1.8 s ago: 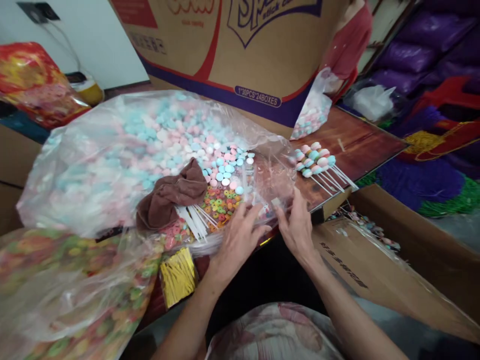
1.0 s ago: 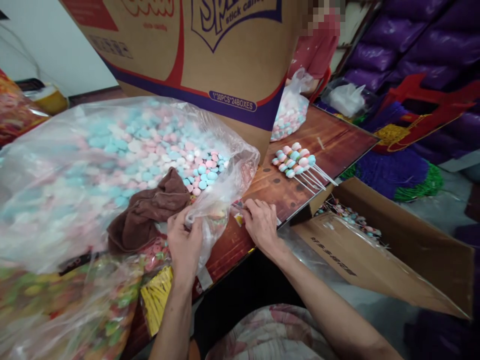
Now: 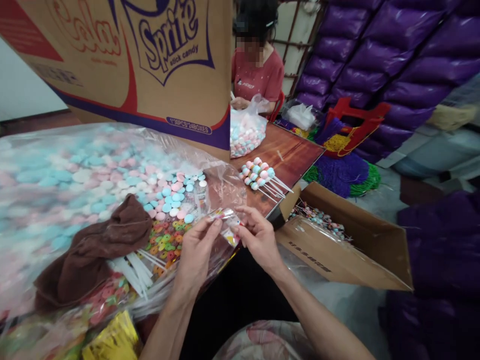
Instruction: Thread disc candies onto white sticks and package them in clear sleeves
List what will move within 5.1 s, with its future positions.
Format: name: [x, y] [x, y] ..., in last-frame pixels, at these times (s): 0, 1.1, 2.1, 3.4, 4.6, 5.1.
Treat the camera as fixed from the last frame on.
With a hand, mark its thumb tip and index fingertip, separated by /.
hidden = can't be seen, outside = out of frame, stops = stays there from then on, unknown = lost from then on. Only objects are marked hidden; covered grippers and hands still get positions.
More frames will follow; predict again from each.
clear printed sleeve: [223, 219] [210, 217] [192, 216] [191, 232] [192, 238] [187, 235]
disc candy skewer: hidden hidden [234, 201] [217, 231] [202, 245] [199, 240]
left hand: [225, 219]/[226, 218] [203, 213]/[200, 213] [179, 220]/[178, 218] [173, 224]/[172, 222] [183, 226]/[198, 228] [177, 221]/[191, 223]
right hand: [233, 225]/[234, 208] [231, 214]/[233, 235] [264, 206]/[260, 209] [248, 233]/[248, 240] [221, 261]/[219, 268] [220, 253]/[218, 260]

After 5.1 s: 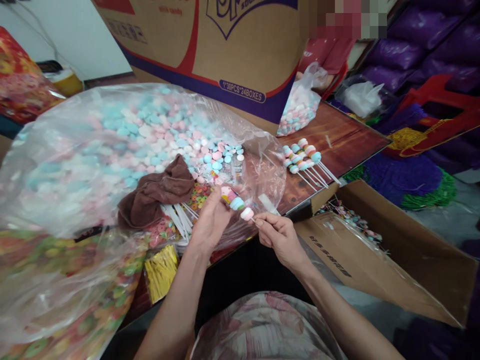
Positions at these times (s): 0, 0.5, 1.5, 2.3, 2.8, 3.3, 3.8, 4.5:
clear printed sleeve: [228, 197] [221, 204] [204, 203] [203, 206] [195, 202] [188, 200] [189, 200] [118, 228]
disc candy skewer: [237, 204] [231, 212] [215, 217] [206, 210] [195, 202] [187, 198] [187, 197] [118, 226]
left hand: [222, 182]/[232, 187] [220, 179]/[224, 189] [218, 189]/[215, 198] [213, 199]/[218, 203] [205, 200]/[211, 205] [202, 206]/[211, 207] [212, 212]/[215, 208] [136, 245]/[143, 243]
right hand: [255, 220]/[251, 226] [251, 223]/[247, 231] [234, 235]/[226, 236] [220, 225]/[219, 234] [218, 237]/[221, 248] [215, 235]/[220, 250] [210, 224]/[218, 236] [188, 253]/[192, 268]

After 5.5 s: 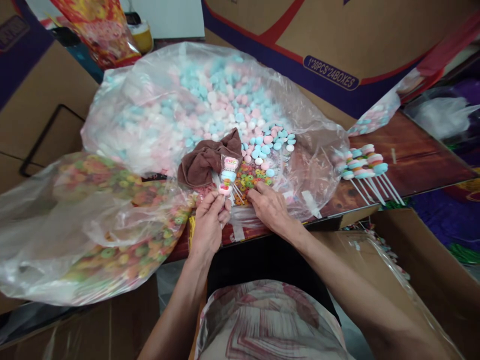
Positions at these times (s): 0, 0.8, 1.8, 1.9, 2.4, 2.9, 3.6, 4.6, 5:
clear printed sleeve: [228, 177] [226, 177] [245, 171] [244, 171] [248, 174] [263, 180] [254, 174] [292, 174] [321, 194]
disc candy skewer: [228, 177] [226, 177] [245, 170] [244, 170] [248, 173] [263, 180] [254, 174] [292, 174] [321, 194]
gold twist tie: hidden hidden [236, 188] [236, 188] [245, 192] [258, 203] [260, 201] [284, 197] [328, 214]
left hand: [230, 196]/[225, 199] [228, 196]/[218, 198] [250, 189]/[238, 194] [248, 188]/[237, 195] [247, 187]/[239, 193] [261, 197]/[253, 204] [259, 195]/[251, 196] [288, 192]/[283, 205] [330, 218]/[324, 225]
right hand: [253, 196]/[249, 198] [254, 195]/[251, 197] [248, 188]/[244, 191] [248, 188]/[243, 191] [251, 194]/[251, 198] [262, 198]/[269, 205] [269, 196]/[266, 198] [298, 195]/[289, 201] [332, 228]/[322, 232]

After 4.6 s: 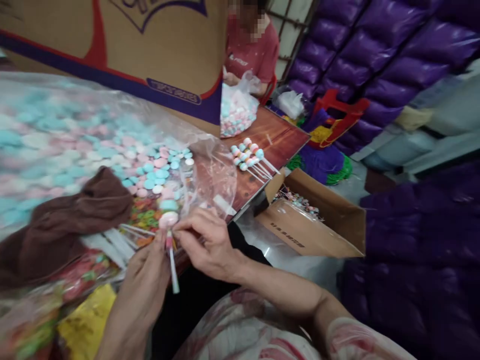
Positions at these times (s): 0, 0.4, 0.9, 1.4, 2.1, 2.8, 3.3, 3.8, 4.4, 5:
large clear bag of disc candies: [75, 170] [75, 170] [75, 170] [93, 175] [14, 188] outside [22, 171] stops
clear printed sleeve: [169, 207] [217, 205] hidden hidden hidden hidden hidden hidden hidden hidden
disc candy skewer: [169, 207] [217, 205] hidden hidden hidden hidden hidden hidden hidden hidden
gold twist tie: [169, 235] [229, 220] hidden hidden hidden hidden hidden hidden hidden hidden
clear printed sleeve: hidden hidden hidden hidden hidden [195, 204] [202, 204] [207, 204] [192, 206] [182, 202]
left hand: [169, 229]/[181, 238] [233, 222]/[231, 230] [107, 267]/[114, 259] [88, 296]/[103, 285] [214, 227]/[204, 206] [100, 225]/[102, 207] [206, 208]/[213, 210] [206, 202]/[204, 200] [185, 207]/[180, 208] [169, 202]/[166, 205]
right hand: [180, 227]/[174, 238] [234, 232]/[230, 239] [261, 202]/[260, 203] [164, 270]/[159, 276] [235, 204]/[233, 197] [206, 205]/[207, 209] [226, 208]/[214, 207] [228, 210]/[215, 204] [200, 202]/[215, 217] [199, 196]/[214, 211]

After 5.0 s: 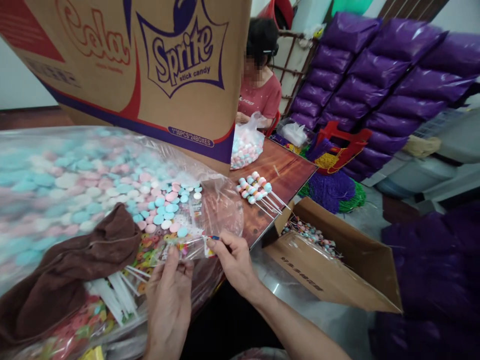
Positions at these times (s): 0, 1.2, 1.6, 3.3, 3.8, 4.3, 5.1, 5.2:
clear printed sleeve: [191, 245] [97, 299] [51, 344] hidden hidden outside outside outside
disc candy skewer: hidden hidden [132, 308] hidden hidden outside outside outside
left hand: [178, 244]/[174, 247] [45, 317]/[63, 324] outside unknown

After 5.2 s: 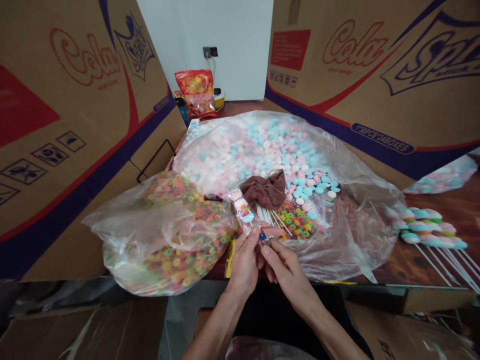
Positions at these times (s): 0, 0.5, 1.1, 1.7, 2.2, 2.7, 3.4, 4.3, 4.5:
clear printed sleeve: [244, 211] [238, 213] [244, 207] [250, 204] [266, 198] [267, 187] [266, 186] [264, 186] [272, 189]
disc candy skewer: [242, 208] [239, 215] [244, 209] [251, 206] [265, 199] [267, 188] [266, 187] [264, 187] [272, 190]
gold twist tie: hidden hidden hidden hidden hidden hidden hidden [292, 211] [278, 215]
left hand: [259, 225]/[267, 224] [247, 229]/[253, 233] [250, 226]/[249, 229] [255, 222]/[247, 226] [265, 212]/[258, 214] [263, 198]/[259, 199] [262, 197]/[257, 197] [263, 198]/[257, 198] [270, 203]/[262, 201]
right hand: [260, 244]/[263, 263] [255, 241]/[257, 263] [303, 247]/[292, 245] [295, 239]/[289, 240] [262, 225]/[260, 222] [281, 214]/[279, 215] [284, 210]/[280, 211] [305, 220]/[303, 224] [293, 221]/[295, 226]

